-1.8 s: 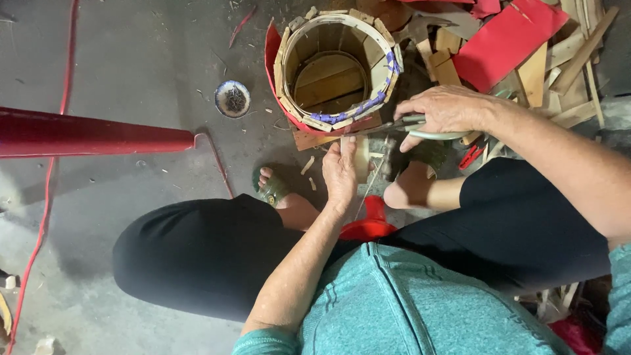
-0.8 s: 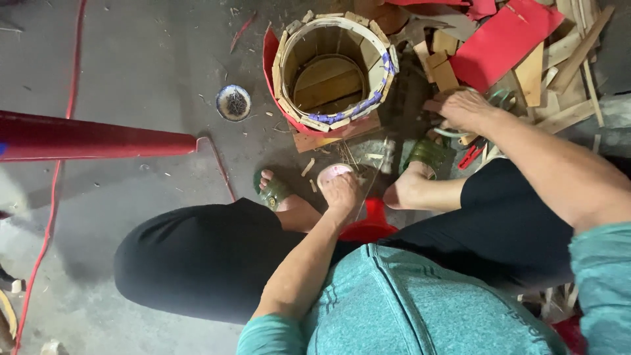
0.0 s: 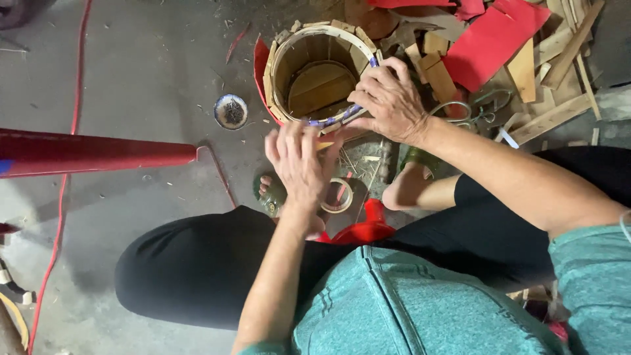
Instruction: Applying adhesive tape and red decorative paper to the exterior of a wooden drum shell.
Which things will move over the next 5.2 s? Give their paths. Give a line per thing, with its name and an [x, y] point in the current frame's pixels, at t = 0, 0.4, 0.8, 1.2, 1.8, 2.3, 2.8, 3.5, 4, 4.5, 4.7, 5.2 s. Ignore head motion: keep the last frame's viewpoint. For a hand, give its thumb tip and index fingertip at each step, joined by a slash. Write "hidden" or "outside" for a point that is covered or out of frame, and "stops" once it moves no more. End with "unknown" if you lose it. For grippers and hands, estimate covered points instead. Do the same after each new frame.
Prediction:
wooden drum shell: [322, 77] [324, 77] [326, 79] [317, 76] [323, 78] [320, 73] [323, 79] [323, 65] [334, 69] [333, 68] [330, 71] [324, 74]
red paper strip: [260, 71] [260, 71] [260, 71] [260, 71] [285, 121] [282, 127] [288, 133] [292, 126] [300, 131] [290, 120] [288, 120] [282, 117]
left hand: [342, 135]/[318, 124] [339, 128]/[325, 111] [338, 135]/[322, 109] [249, 119]/[258, 113] [268, 113]/[277, 97] [248, 108]/[278, 88] [246, 94]/[277, 85] [255, 100]/[276, 93] [310, 132]/[334, 126] [289, 125]/[312, 118] [282, 123]/[302, 113] [296, 97]/[275, 107]
right hand: [342, 122]/[353, 97] [343, 121]/[355, 98] [364, 114]/[351, 93] [376, 74]/[400, 37] [368, 93]/[371, 44] [372, 64]/[356, 18] [359, 45]/[354, 15] [303, 150]/[305, 88] [319, 138]/[334, 125] [329, 138]/[344, 126] [335, 141]/[349, 126] [346, 139]/[350, 126]

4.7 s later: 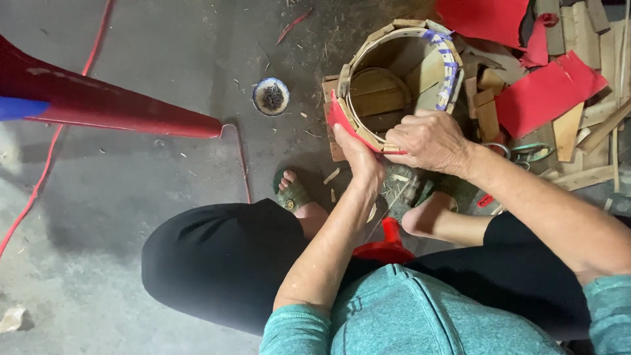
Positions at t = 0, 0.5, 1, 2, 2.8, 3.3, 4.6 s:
wooden drum shell: [399, 84] [398, 86] [400, 79] [398, 83] [402, 76] [393, 74] [388, 94]
red paper strip: [340, 120] [341, 115] [342, 112] [358, 137] [366, 129] [367, 138] [391, 144]
left hand: [329, 121]/[347, 116] [368, 101]/[332, 103] [371, 104]/[336, 106] [343, 144]/[334, 144] [334, 107]/[346, 107] [324, 106]/[344, 110] [357, 105]/[340, 91]
right hand: [383, 153]/[401, 143] [391, 153]/[400, 142] [393, 132]/[388, 132] [383, 147]/[393, 139] [375, 144]/[394, 137] [381, 142]/[393, 134] [368, 53]/outside

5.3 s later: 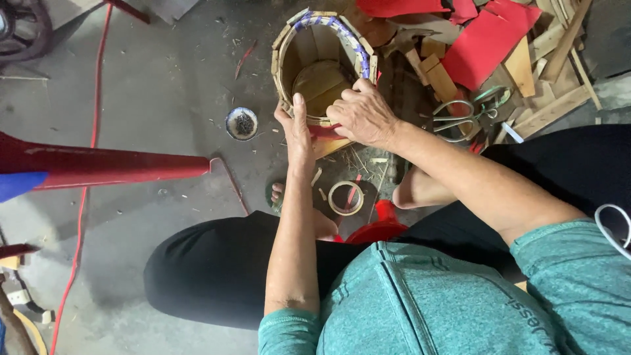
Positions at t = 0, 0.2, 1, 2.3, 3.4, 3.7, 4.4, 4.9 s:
red paper strip: [325, 132] [321, 132] [329, 131] [314, 133] stops
roll of clear tape: [345, 198] [345, 198] [345, 198] [345, 198] [349, 200] [345, 188] [320, 180] [314, 172]
left hand: [296, 93]/[283, 98] [258, 105]/[276, 98] [311, 129]/[304, 123] [302, 130]/[299, 128] [361, 200]/[357, 203] [357, 195]/[351, 189] [296, 201]/[298, 185] [318, 172]/[313, 175]
right hand: [336, 129]/[336, 115] [330, 132]/[339, 118] [331, 139]/[334, 118] [315, 141]/[322, 118] [304, 127]/[326, 123] stops

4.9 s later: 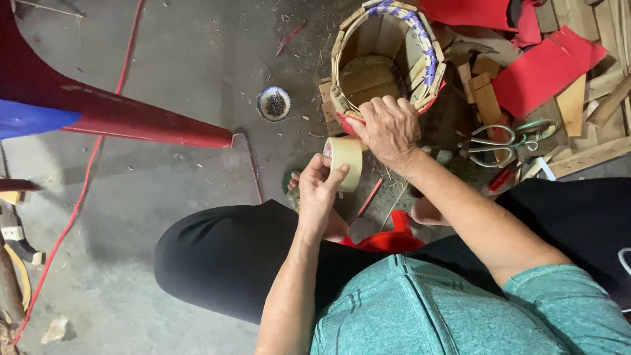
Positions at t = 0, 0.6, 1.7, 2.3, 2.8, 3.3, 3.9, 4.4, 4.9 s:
left hand: [350, 166]/[343, 167] [350, 162]/[347, 116] [344, 155]/[343, 110] [349, 151]/[346, 107] [350, 146]/[344, 109] [350, 143]/[344, 107] [349, 147]/[341, 115] [349, 142]/[334, 121] [354, 163]/[347, 175]
right hand: [347, 116]/[369, 116] [351, 122]/[369, 115] [365, 125]/[379, 124] [365, 144]/[371, 142] [363, 136]/[371, 136] [361, 135]/[369, 134] [357, 137]/[366, 133] [354, 133]/[365, 133] [354, 142]/[363, 144]

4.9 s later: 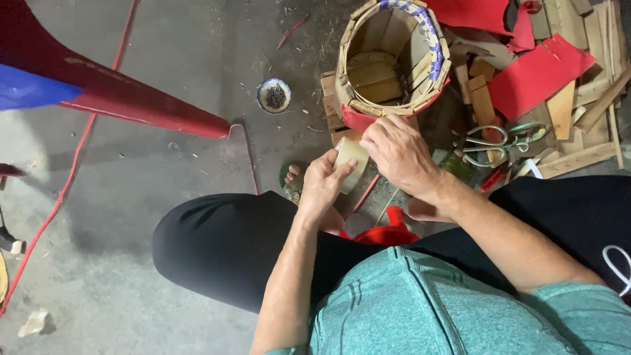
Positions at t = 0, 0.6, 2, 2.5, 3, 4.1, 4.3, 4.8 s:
red paper strip: [359, 119] [359, 119] [359, 119] [376, 125] [378, 125] [380, 127] stops
roll of clear tape: [350, 165] [363, 173] [351, 177] [352, 164] [349, 160] stops
left hand: [360, 162]/[351, 174] [371, 173]/[361, 181] [365, 157]/[353, 130] [365, 140]/[356, 119] [356, 136]/[355, 119] [353, 134]/[348, 124] stops
right hand: [360, 140]/[370, 143] [388, 131]/[397, 139] [376, 119]/[387, 119] [381, 97]/[389, 97] [380, 86]/[390, 87] [371, 108]/[369, 111] [372, 109]/[370, 110] [378, 113]/[377, 100]

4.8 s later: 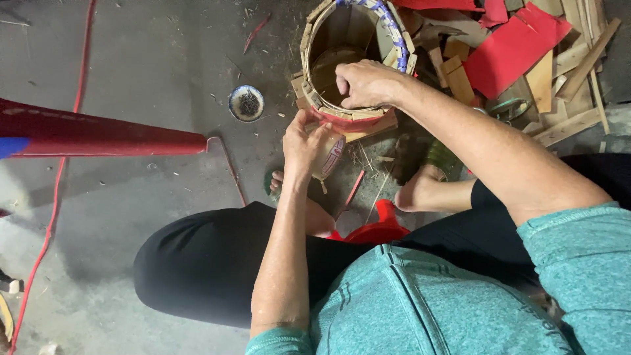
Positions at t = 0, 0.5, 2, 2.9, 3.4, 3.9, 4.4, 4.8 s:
red paper strip: [351, 123] [331, 121] [358, 120] stops
large metal scissors: [464, 122] [464, 122] [447, 142] [421, 171] [421, 162] [395, 147] [387, 145] [385, 144]
right hand: [350, 105]/[348, 92] [342, 123]/[350, 112] [452, 147]/[445, 127] [406, 173]/[405, 181] [408, 175]/[406, 157] [380, 165]/[386, 147] [368, 160]/[375, 143] [365, 160]/[373, 144]

